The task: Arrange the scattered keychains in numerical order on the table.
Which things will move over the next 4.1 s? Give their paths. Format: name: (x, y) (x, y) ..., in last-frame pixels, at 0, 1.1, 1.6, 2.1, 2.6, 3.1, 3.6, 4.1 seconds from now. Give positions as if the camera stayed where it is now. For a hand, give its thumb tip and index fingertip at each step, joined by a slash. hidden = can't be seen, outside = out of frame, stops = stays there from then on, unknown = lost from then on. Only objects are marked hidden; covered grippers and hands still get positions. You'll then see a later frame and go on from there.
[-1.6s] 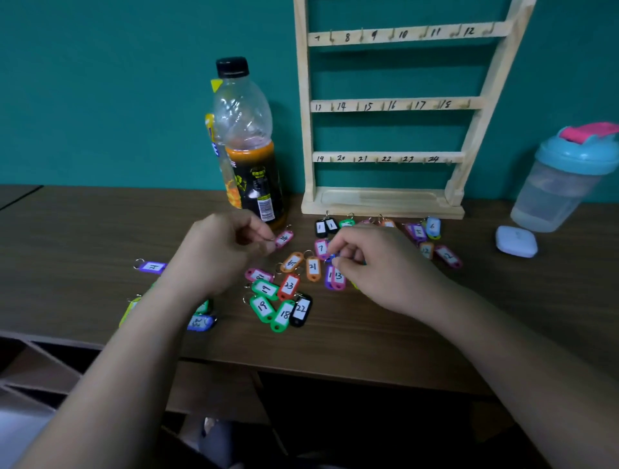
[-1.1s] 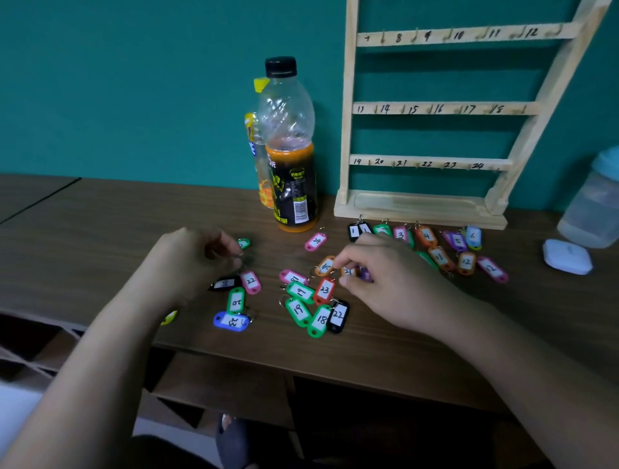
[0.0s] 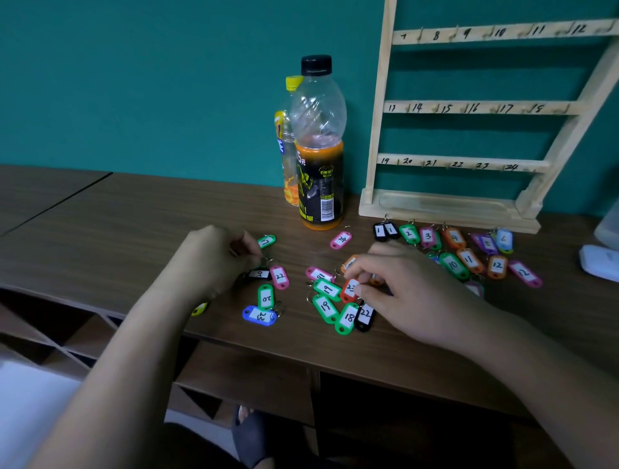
green key tag 17: (266, 241) (270, 238) (332, 250) (325, 270) (345, 268) (351, 268) (429, 267) (501, 291)
green key tag 17: hidden (249, 265) (249, 265) (249, 265) (249, 265) (252, 259) (348, 238) (445, 251)
left hand: (253, 259)/(255, 258) (265, 224)/(266, 228) (314, 240)/(318, 240) (324, 253)/(326, 254) (240, 253)/(240, 249) (246, 263)/(241, 255) (337, 241)/(345, 237) (443, 246)/(440, 250)
right hand: (355, 284)/(345, 279) (352, 282)/(344, 277) (338, 265)/(341, 232) (328, 271)/(337, 277) (347, 268)/(346, 268) (354, 266)/(350, 262) (431, 261)/(433, 253) (498, 280)/(500, 273)

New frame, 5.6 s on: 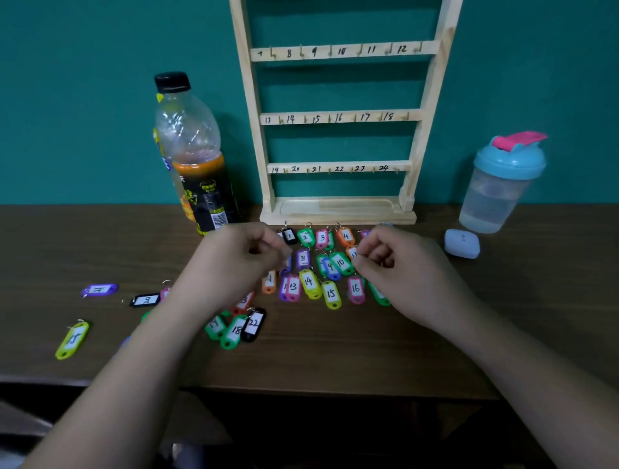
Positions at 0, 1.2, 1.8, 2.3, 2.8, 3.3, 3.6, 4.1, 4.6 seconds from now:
yellow key tag 15: (73, 339) (73, 339) (73, 339) (73, 339) (63, 347) (127, 287) (184, 298) (298, 264) (330, 290)
green key tag 20: hidden (141, 326) (159, 322) stops
blue key tag 23: hidden (142, 345) (165, 341) stops
left hand: (283, 250)/(285, 255) (136, 353)/(151, 311) (146, 303)/(142, 307) (88, 327)/(82, 292) (82, 335)/(78, 321) (123, 271)/(120, 271) (178, 281)/(177, 280) (213, 280)/(211, 281) (217, 284)/(217, 284)
right hand: (357, 260)/(358, 256) (207, 333)/(207, 309) (200, 334)/(199, 318) (198, 329)/(196, 317) (198, 328)/(196, 318) (170, 305)/(175, 295) (184, 293)/(185, 281) (297, 261)/(294, 247) (325, 274)/(327, 269)

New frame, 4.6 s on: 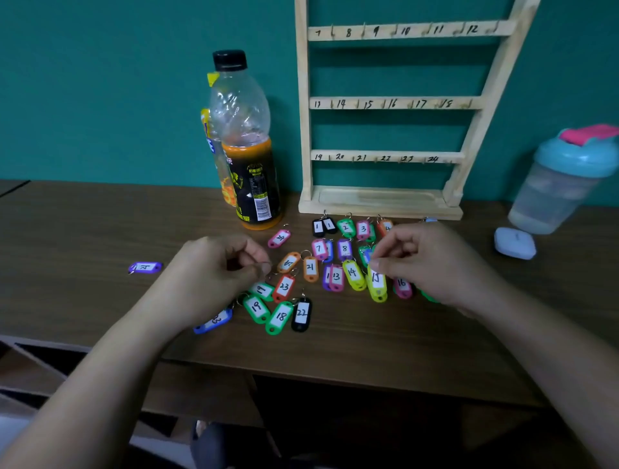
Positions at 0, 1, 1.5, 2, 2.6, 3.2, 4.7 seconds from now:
pink key tag 18: hidden (257, 279) (257, 277) (251, 267) (286, 256) (396, 253) (451, 285)
green key tag 19: (262, 290) (262, 290) (262, 290) (262, 290) (261, 286) (259, 282) (341, 320)
left hand: (264, 269)/(265, 269) (236, 285)/(254, 278) (239, 273)/(248, 264) (237, 263)/(231, 265) (281, 270)/(274, 274) (259, 283)/(254, 275) (342, 310)/(331, 299)
right hand: (372, 266)/(375, 261) (310, 293)/(298, 294) (306, 276)/(281, 273) (295, 272)/(277, 265) (293, 250)/(290, 247) (394, 245)/(401, 239) (343, 307)/(346, 295)

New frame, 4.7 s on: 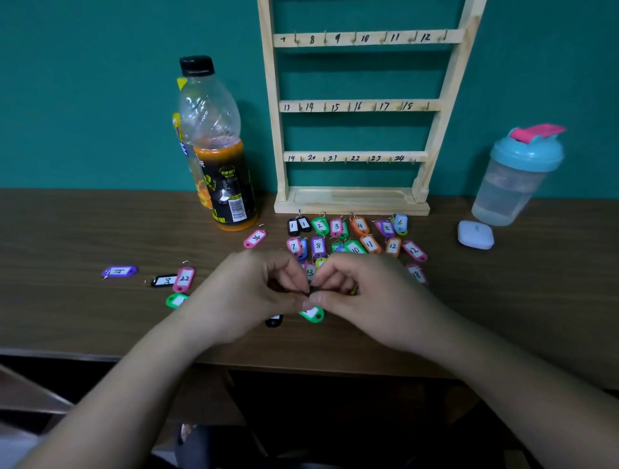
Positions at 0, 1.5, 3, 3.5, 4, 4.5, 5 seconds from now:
green key tag 18: (253, 314) (253, 314) (268, 289) (370, 264) (419, 273) (409, 274) (409, 274)
left hand: (312, 303)/(302, 293) (246, 304)/(239, 289) (265, 259)/(262, 266) (289, 270)/(289, 268) (288, 273)/(291, 270) (249, 266)/(261, 261) (200, 268)/(214, 261)
right hand: (313, 300)/(316, 289) (277, 304)/(279, 292) (273, 287)/(278, 281) (371, 263)/(374, 255) (418, 270)/(425, 265) (390, 257)/(392, 254) (319, 273)/(316, 268)

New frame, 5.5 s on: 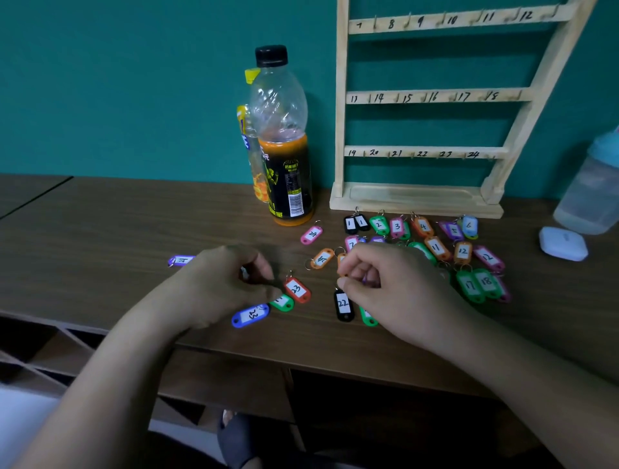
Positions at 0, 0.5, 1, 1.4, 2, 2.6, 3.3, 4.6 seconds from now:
green key tag 19: (280, 301) (290, 297) (312, 290) (348, 294) (362, 272) (368, 307) stops
green key tag 20: (241, 293) (241, 293) (241, 293) (241, 293) (241, 293) (241, 293) (241, 293) (242, 256)
left hand: (281, 294)/(269, 282) (278, 292)/(269, 291) (304, 280)/(293, 277) (344, 277)/(337, 270) (345, 263)/(337, 259) (338, 291)/(337, 286) (262, 241)/(274, 241) (248, 253)/(237, 250)
right hand: (342, 283)/(343, 278) (342, 284)/(341, 279) (326, 287)/(323, 267) (341, 276)/(352, 279) (362, 264)/(368, 260) (367, 297)/(373, 289) (361, 270)/(362, 272) (310, 278)/(308, 274)

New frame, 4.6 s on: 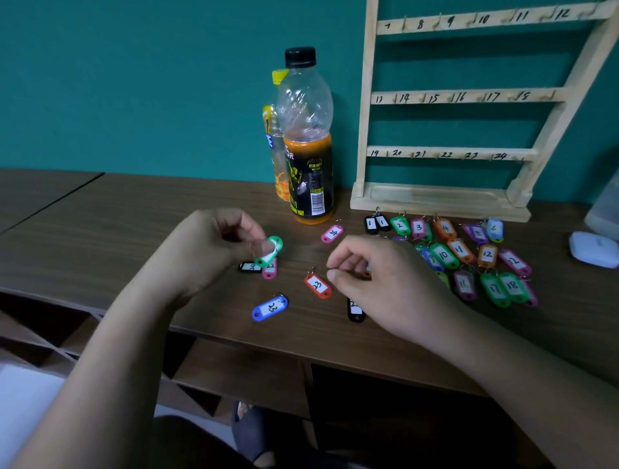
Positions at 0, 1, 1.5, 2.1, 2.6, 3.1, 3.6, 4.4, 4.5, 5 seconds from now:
green key tag 20: (268, 251) (289, 291) (296, 291) (308, 279) (415, 281) (434, 313) (440, 319) (440, 319) (440, 319) hidden
black key tag 20: (250, 267) (252, 267) (250, 267) (285, 243) (354, 258) (396, 277) (425, 298) (425, 311) (426, 311) hidden
left hand: (272, 249)/(262, 245) (247, 262)/(238, 257) (244, 273)/(240, 265) (282, 247)/(276, 246) (346, 254)/(351, 256) (388, 278)/(375, 268) (424, 288)/(404, 274) (426, 294)/(419, 281) (426, 292)/(418, 276) (311, 238)/(318, 238)
right hand: (332, 275)/(331, 271) (298, 281)/(300, 274) (288, 289)/(284, 283) (316, 281)/(305, 269) (407, 268)/(409, 260) (414, 295)/(425, 295) (425, 291)/(424, 283) (426, 309)/(434, 289) (426, 309)/(433, 292) (401, 288)/(405, 289)

